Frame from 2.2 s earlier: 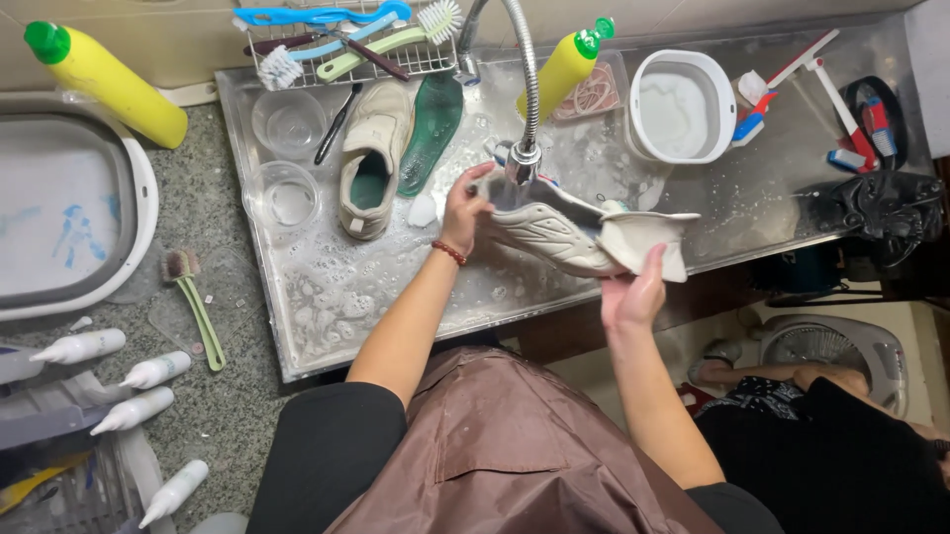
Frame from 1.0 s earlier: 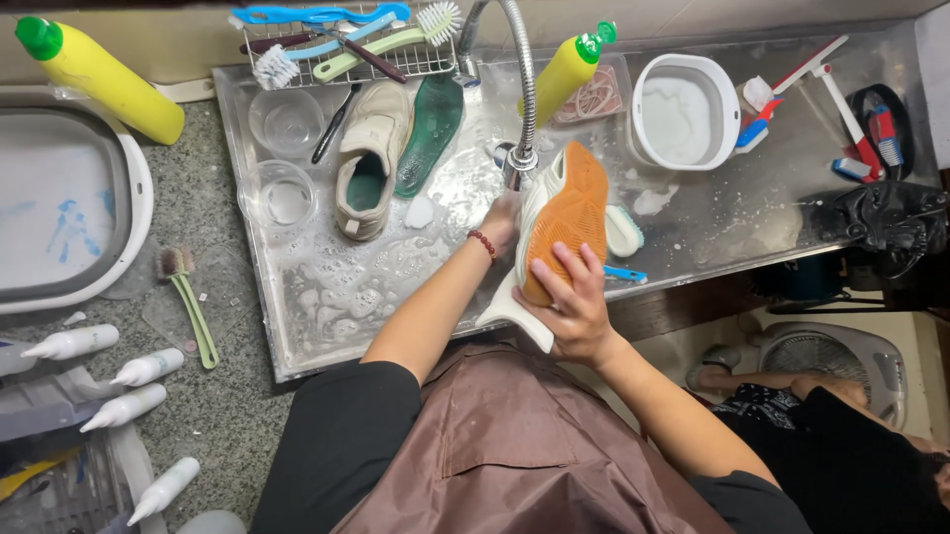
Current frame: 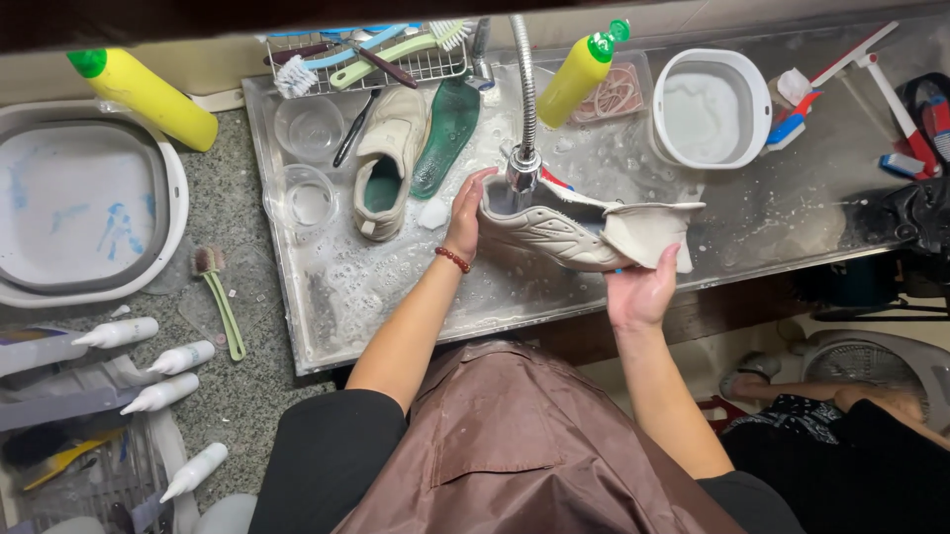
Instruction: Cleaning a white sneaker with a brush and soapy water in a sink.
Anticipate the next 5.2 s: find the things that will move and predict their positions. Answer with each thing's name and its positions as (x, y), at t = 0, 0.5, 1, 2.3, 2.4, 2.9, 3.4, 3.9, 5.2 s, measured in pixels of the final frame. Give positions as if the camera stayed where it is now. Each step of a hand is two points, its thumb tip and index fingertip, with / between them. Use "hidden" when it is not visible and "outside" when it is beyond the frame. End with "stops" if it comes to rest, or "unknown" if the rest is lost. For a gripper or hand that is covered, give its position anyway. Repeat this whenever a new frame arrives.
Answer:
white sneaker with orange sole: (576, 230) (554, 216) (542, 212) (547, 195) (541, 201) (541, 211) (569, 216) (565, 212) (506, 198)
left hand: (477, 182)/(496, 171) (484, 155)/(480, 154) (503, 150)/(489, 148) (524, 199)/(493, 135) (511, 189)/(476, 132) (496, 208)/(465, 169) (502, 223)/(481, 181) (497, 213)/(491, 212) (472, 220)/(478, 216)
right hand: (684, 245)/(653, 212) (653, 217)/(610, 199) (625, 214)/(582, 201) (621, 194)/(574, 180) (614, 195)/(572, 184) (629, 202)/(590, 193) (668, 203)/(635, 185) (640, 204)/(630, 174) (541, 201)/(565, 181)

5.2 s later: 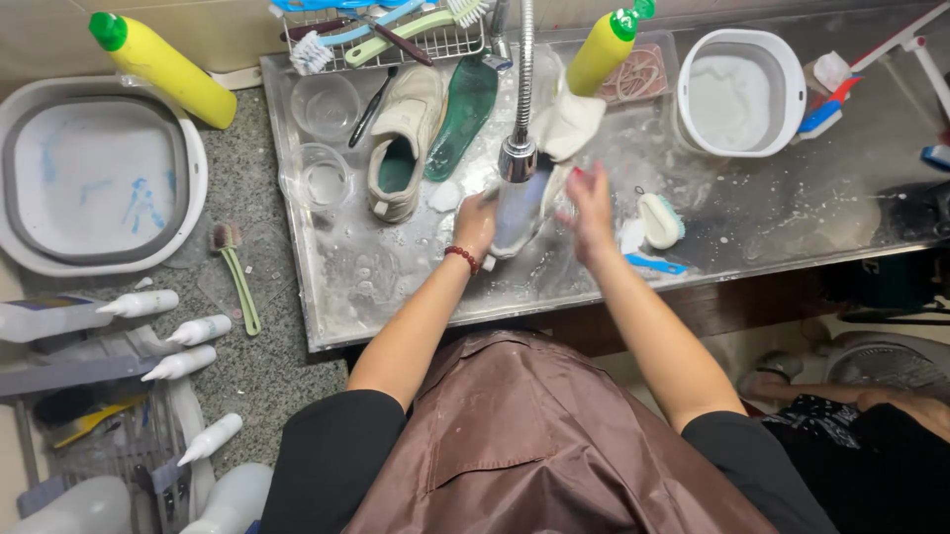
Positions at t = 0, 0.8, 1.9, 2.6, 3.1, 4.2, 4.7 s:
white sneaker with orange sole: (534, 178) (487, 158) (491, 170) (482, 183) (473, 160) (462, 136) (520, 121)
left hand: (499, 200)/(505, 196) (496, 207)/(469, 179) (507, 230)/(480, 196) (481, 214)/(456, 200) (492, 215)/(462, 187) (503, 208)/(494, 199) (497, 208)/(487, 181)
right hand: (570, 182)/(596, 162) (509, 202)/(507, 201) (487, 197)/(482, 189) (509, 226)/(503, 210) (517, 215)/(501, 209) (522, 202)/(529, 179) (530, 209)/(542, 187)

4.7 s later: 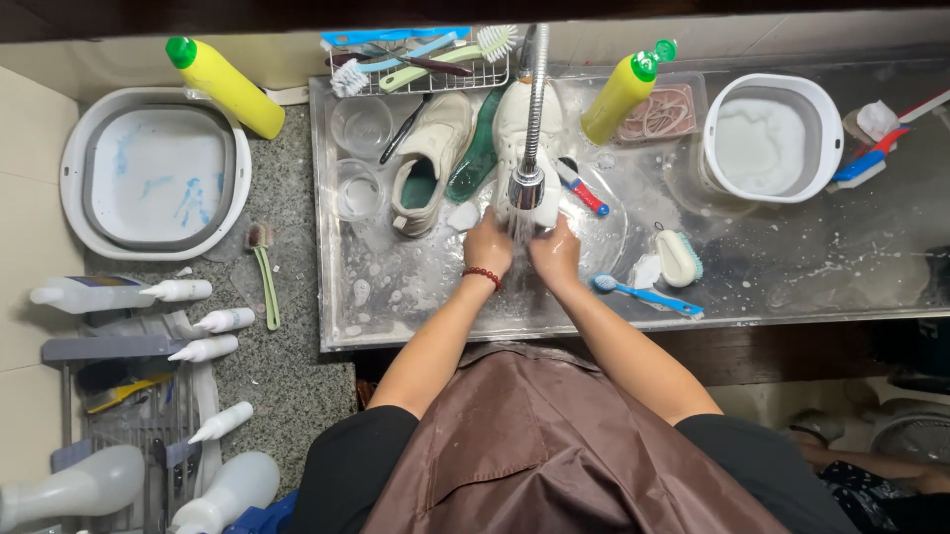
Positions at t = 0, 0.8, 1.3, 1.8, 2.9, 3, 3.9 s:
white sneaker with orange sole: (527, 151) (561, 218) (573, 231) (564, 223) (528, 250) (528, 252) (564, 216)
left hand: (498, 233)/(492, 206) (511, 232)/(516, 218) (528, 227)/(527, 226) (519, 233)/(525, 222) (505, 224)/(506, 220) stops
right hand: (532, 236)/(546, 216) (613, 155)/(596, 164) (643, 165)/(626, 180) (637, 168)/(616, 181) (579, 189)/(566, 201) (577, 189)/(564, 200) (631, 179)/(613, 196)

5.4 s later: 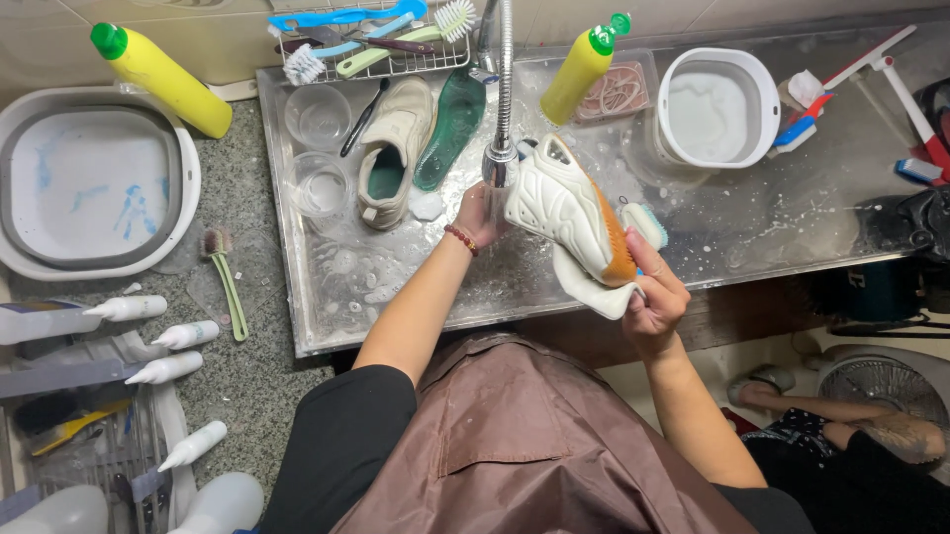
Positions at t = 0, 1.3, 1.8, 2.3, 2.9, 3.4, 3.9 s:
white sneaker with orange sole: (572, 223) (582, 231) (567, 224) (561, 224) (552, 226) (542, 232) (531, 235)
left hand: (496, 177)/(526, 172) (470, 199)/(505, 196) (474, 197)/(480, 192) (487, 217)/(476, 226) (479, 218)/(471, 216) (472, 219)/(473, 194) (475, 234)/(476, 201)
right hand: (627, 290)/(621, 278) (682, 252)/(654, 236) (633, 234)/(611, 227) (639, 221)/(618, 220) (640, 219)/(620, 223) (629, 224)/(608, 227) (601, 228)/(579, 234)

